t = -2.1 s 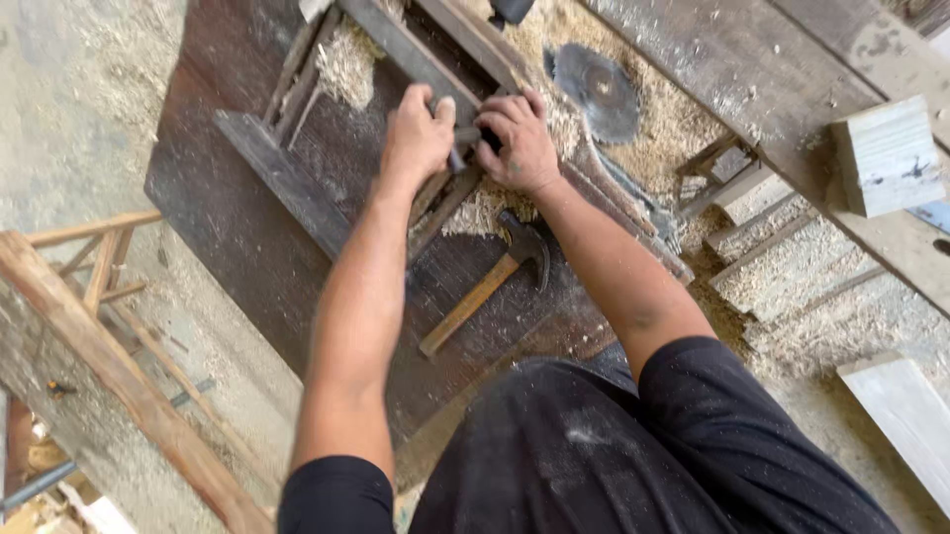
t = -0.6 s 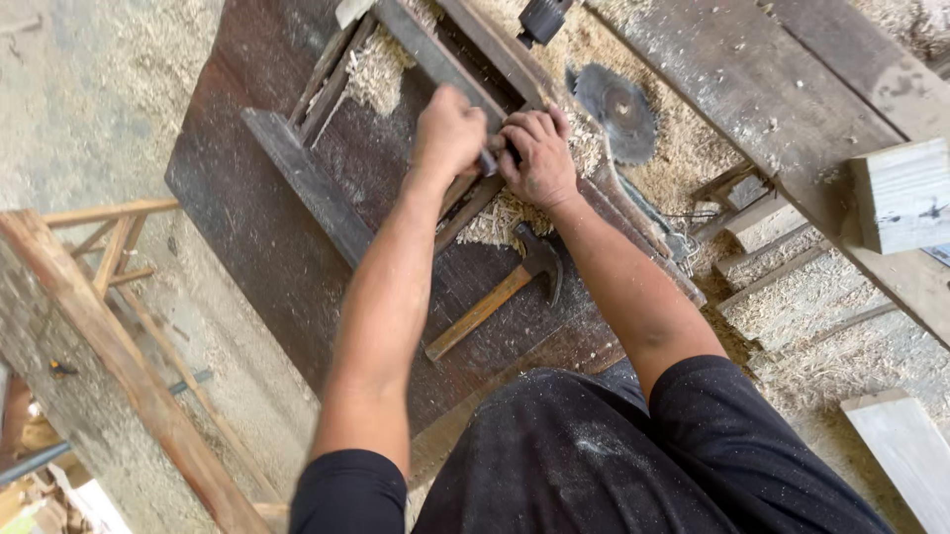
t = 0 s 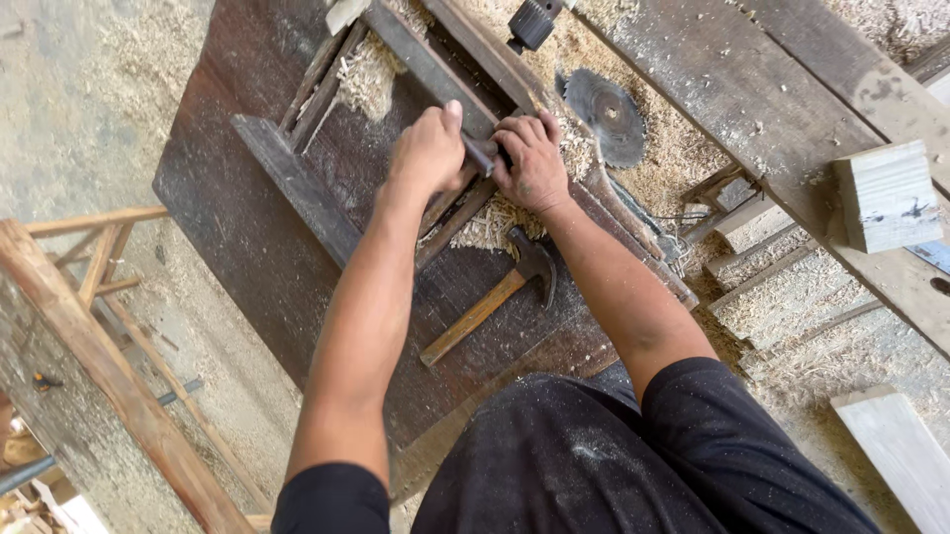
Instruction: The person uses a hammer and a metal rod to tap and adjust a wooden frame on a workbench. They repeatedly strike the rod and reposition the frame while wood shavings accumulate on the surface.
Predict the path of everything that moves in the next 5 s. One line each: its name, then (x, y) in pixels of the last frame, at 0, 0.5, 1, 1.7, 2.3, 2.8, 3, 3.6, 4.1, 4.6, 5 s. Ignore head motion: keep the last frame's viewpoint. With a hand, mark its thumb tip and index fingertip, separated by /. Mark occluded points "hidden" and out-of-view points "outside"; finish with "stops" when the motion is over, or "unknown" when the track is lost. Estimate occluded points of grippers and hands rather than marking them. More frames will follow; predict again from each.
metal T-handle socket wrench: (473, 150) (477, 145) (483, 149) (490, 149) (495, 149) (475, 143) (483, 161) (473, 152) (494, 140) (489, 104) (508, 88)
left hand: (462, 109)/(446, 111) (472, 110)/(421, 68) (490, 126)/(458, 95) (466, 120)/(454, 104) (468, 117)/(436, 103) (497, 138)/(439, 85) (475, 120)/(456, 112) (446, 115)/(468, 132) (466, 105)/(471, 110) (500, 172)/(506, 188) (442, 338)/(444, 327)
right hand: (496, 156)/(494, 137) (496, 159)/(494, 136) (497, 158)/(496, 132) (500, 156)/(499, 128) (499, 157)/(501, 128) (501, 153)/(500, 127) (500, 157)/(497, 130) (496, 158)/(497, 135) (483, 169)/(498, 121) (489, 122)/(505, 88) (495, 115)/(502, 75)

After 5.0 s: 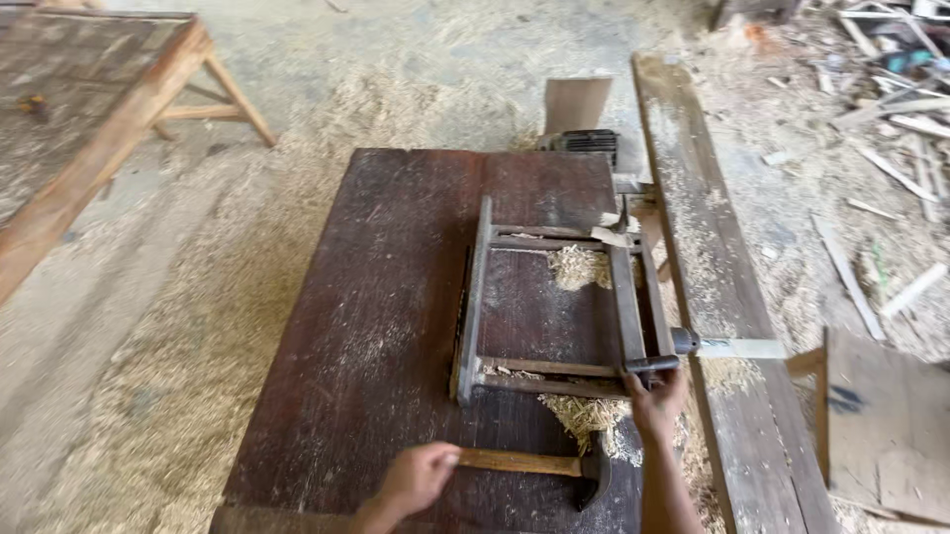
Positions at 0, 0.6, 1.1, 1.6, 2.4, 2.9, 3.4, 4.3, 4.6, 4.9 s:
metal T-handle socket wrench: (652, 365) (667, 372) (675, 385) (667, 382) (669, 378) (675, 385) (673, 375) (619, 381) (634, 384) (584, 354)
left hand: (453, 454)/(456, 447) (353, 379)/(334, 363) (348, 390)/(328, 374) (345, 387)/(327, 370) (347, 394)/(327, 377) (348, 391)/(328, 374) (350, 390)/(331, 373) (649, 358)/(627, 356) (643, 407)/(640, 348) (608, 320)/(576, 321)
right hand: (630, 368)/(654, 356) (658, 372)/(670, 380) (659, 372)/(671, 371) (647, 376)/(657, 374) (646, 368)/(666, 365) (653, 373)/(671, 373) (657, 367)/(665, 359) (617, 378)/(628, 372) (598, 381)/(614, 374) (588, 373)/(601, 369)

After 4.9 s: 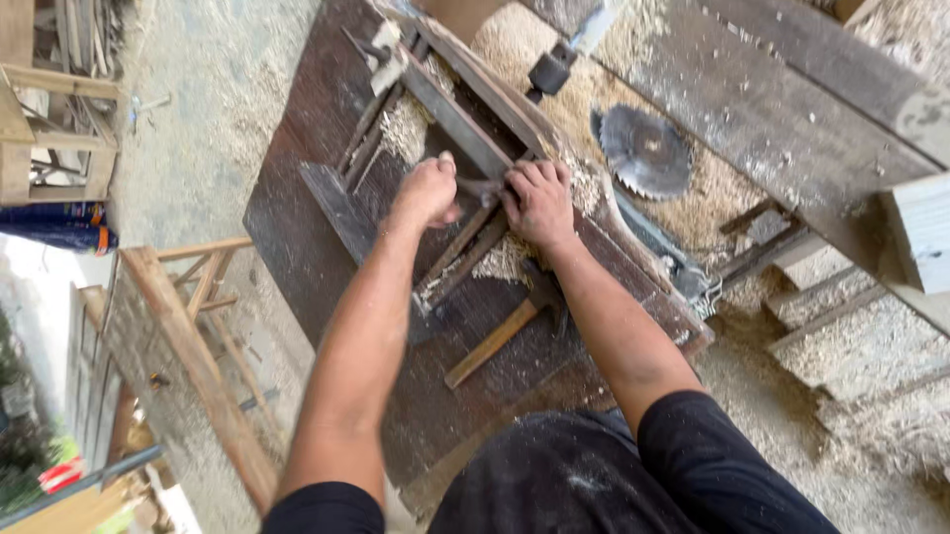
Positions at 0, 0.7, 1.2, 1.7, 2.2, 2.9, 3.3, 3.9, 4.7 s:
metal T-handle socket wrench: (475, 187) (501, 184) (498, 182) (502, 183) (507, 185) (496, 184) (498, 181) (500, 186) (504, 176)
left hand: (449, 144)/(444, 168) (495, 184)/(471, 166) (490, 174)/(475, 173) (517, 187)/(483, 152) (502, 168)/(481, 131) (468, 133)/(459, 135) (467, 138)/(465, 148) (516, 197)/(482, 130) (519, 204)/(511, 229)
right hand: (502, 192)/(507, 176) (506, 197)/(509, 180) (509, 193)/(514, 177) (523, 200)/(524, 177) (520, 193)/(529, 174) (524, 189)/(525, 173) (526, 187)/(525, 174) (520, 193)/(523, 175) (520, 186)/(507, 164)

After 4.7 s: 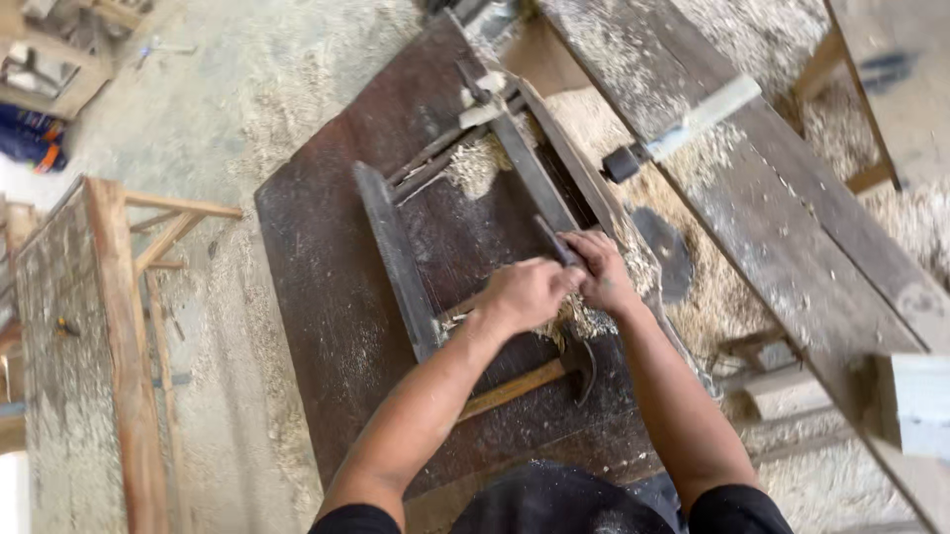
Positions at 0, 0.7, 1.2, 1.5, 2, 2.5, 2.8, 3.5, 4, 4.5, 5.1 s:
metal T-handle socket wrench: (560, 245) (557, 243) (566, 247) (567, 237) (555, 243) (555, 217) (564, 219) (578, 230) (525, 257) (479, 281) (479, 281)
left hand: (571, 275)/(551, 294) (538, 237)/(539, 274) (569, 212)/(557, 224) (546, 272)/(540, 268) (556, 202)/(554, 217) (586, 261)/(602, 236) (582, 232)/(559, 202) (571, 205)/(580, 212) (486, 281)/(477, 263) (554, 412)/(542, 382) (556, 414)/(553, 380)
right hand: (567, 258)/(562, 235) (549, 262)/(559, 239) (549, 251)/(561, 239) (564, 254)/(565, 244) (549, 240)/(553, 229) (547, 247)/(551, 224) (560, 244)/(555, 231) (576, 229)/(583, 215) (584, 246)/(583, 239) (638, 233)/(638, 226) (651, 222)/(655, 219)

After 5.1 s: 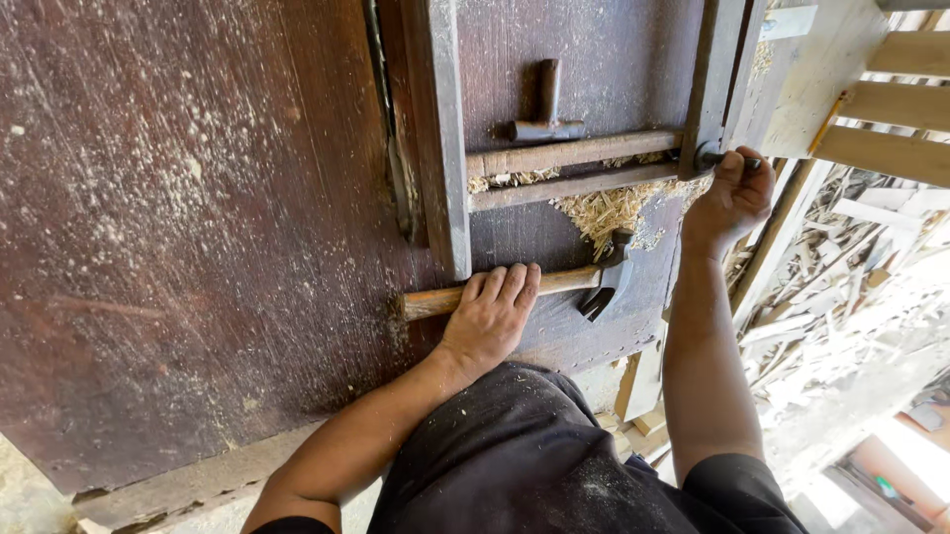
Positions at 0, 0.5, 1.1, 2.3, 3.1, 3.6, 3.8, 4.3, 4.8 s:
claw hammer with wooden handle: (520, 289) (507, 297) (693, 319) (678, 142) (656, 122) (655, 112) (663, 131) (559, 219) (491, 286)
left hand: (522, 301)/(534, 265) (505, 305)/(490, 277) (676, 314)/(718, 308) (631, 186)/(663, 120) (610, 171)/(635, 110) (609, 166)/(636, 105) (629, 176)/(656, 114) (538, 271)/(545, 220) (482, 314)/(489, 268)
right hand: (740, 141)/(742, 139) (681, 137)/(686, 125) (686, 347)/(645, 290) (636, 125)/(646, 102) (637, 124)/(655, 103) (642, 127)/(662, 105) (637, 122)/(652, 103) (633, 109)/(635, 116) (649, 132)/(656, 131)

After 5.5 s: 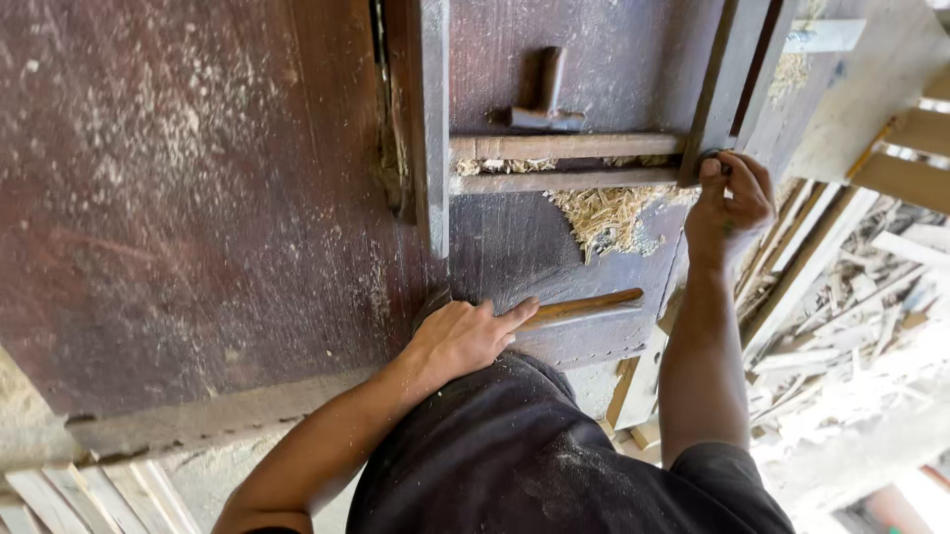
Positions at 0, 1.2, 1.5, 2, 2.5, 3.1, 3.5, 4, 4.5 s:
metal T-handle socket wrench: (548, 101) (548, 101) (534, 68) (494, 50) (710, 118) (695, 160) (697, 162) (704, 153) (706, 113)
left hand: (514, 344)/(538, 302) (547, 326)/(542, 290) (519, 111)/(530, 69) (494, 73)/(479, 16) (691, 131)/(675, 120) (680, 145)/(688, 152) (700, 147)/(731, 113) (693, 136)/(708, 125) (707, 129)/(720, 49)
right hand: (709, 157)/(714, 157) (689, 157)/(702, 156) (657, 150)/(680, 136) (627, 126)/(640, 118) (627, 135)/(645, 121) (630, 129)/(645, 118) (635, 136)/(656, 111) (632, 139)/(658, 103) (639, 125)/(647, 103)

